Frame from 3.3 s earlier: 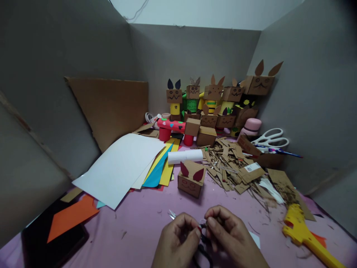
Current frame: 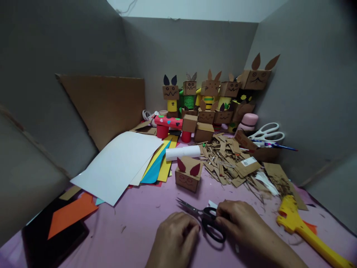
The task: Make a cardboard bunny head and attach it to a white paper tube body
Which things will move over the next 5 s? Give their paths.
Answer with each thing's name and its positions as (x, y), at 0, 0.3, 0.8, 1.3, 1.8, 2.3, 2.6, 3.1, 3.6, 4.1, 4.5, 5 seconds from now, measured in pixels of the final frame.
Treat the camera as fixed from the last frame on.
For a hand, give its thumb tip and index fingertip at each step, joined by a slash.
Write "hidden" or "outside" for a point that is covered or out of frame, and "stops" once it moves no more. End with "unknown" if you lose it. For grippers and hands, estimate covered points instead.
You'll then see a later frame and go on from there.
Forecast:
tiny red paper piece: hidden hidden (198, 222) (201, 223) (191, 214) (200, 222) (200, 223) (203, 228) (200, 223) (197, 218) (199, 221) (196, 217)
left hand: (196, 225)/(201, 234) (196, 234)/(201, 239) (197, 220)/(200, 231) (196, 222)/(202, 229) (190, 217)/(196, 216) (198, 223)/(207, 223) (199, 223)/(207, 222) (198, 229)/(208, 230) (195, 232)/(210, 231) (196, 218)/(199, 224) (198, 219)/(202, 225) (198, 218)/(202, 224)
right hand: (219, 219)/(220, 227) (221, 219)/(218, 225) (210, 214)/(209, 222) (202, 219)/(199, 231) (201, 219)/(200, 229) (202, 217)/(202, 232) (201, 218)/(202, 231) (204, 217)/(208, 233) (203, 218)/(206, 233) (203, 216)/(202, 229) (200, 224)/(196, 229) (203, 222)/(205, 237)

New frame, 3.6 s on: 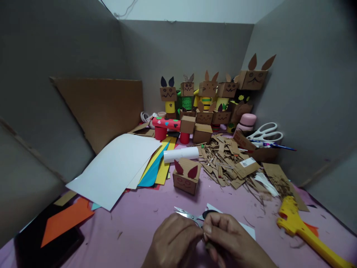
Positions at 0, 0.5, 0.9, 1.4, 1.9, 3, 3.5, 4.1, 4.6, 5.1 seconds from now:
tiny red paper piece: (198, 228) (194, 223) (197, 225) (194, 222) (180, 210) (185, 213) (198, 225) (198, 227) (197, 227) (192, 223)
left hand: (193, 238)/(208, 236) (193, 222)/(197, 229) (196, 224)/(200, 229) (195, 222)/(200, 229) (181, 207)/(179, 213) (185, 212)/(183, 214) (199, 224)/(206, 232) (201, 227)/(209, 227) (200, 227)/(208, 238) (192, 221)/(195, 236)
right hand: (200, 223)/(205, 239) (200, 220)/(200, 234) (198, 229)/(194, 234) (201, 226)/(203, 243) (201, 231)/(200, 237) (198, 236)/(196, 249) (201, 216)/(204, 224) (197, 223)/(201, 221) (198, 225)/(200, 221) (209, 227)/(205, 225)

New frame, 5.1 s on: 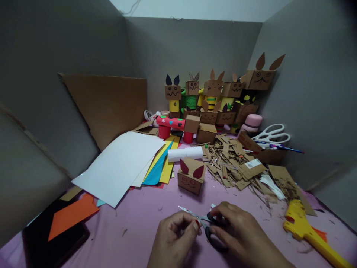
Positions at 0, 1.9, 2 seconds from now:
black-handled scissors: (205, 223) hidden (198, 227)

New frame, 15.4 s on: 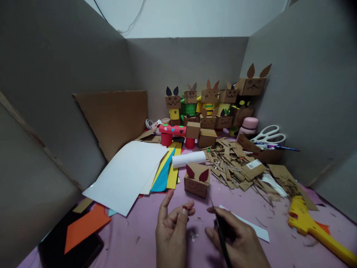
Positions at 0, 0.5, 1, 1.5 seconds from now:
black-handled scissors: (219, 227) (226, 217) (227, 220) (225, 223)
left hand: (186, 204)/(172, 192) (192, 238)/(198, 245) stops
right hand: (206, 227)/(206, 213) (214, 220)/(213, 209) (216, 224)/(214, 211) (214, 227)/(211, 214)

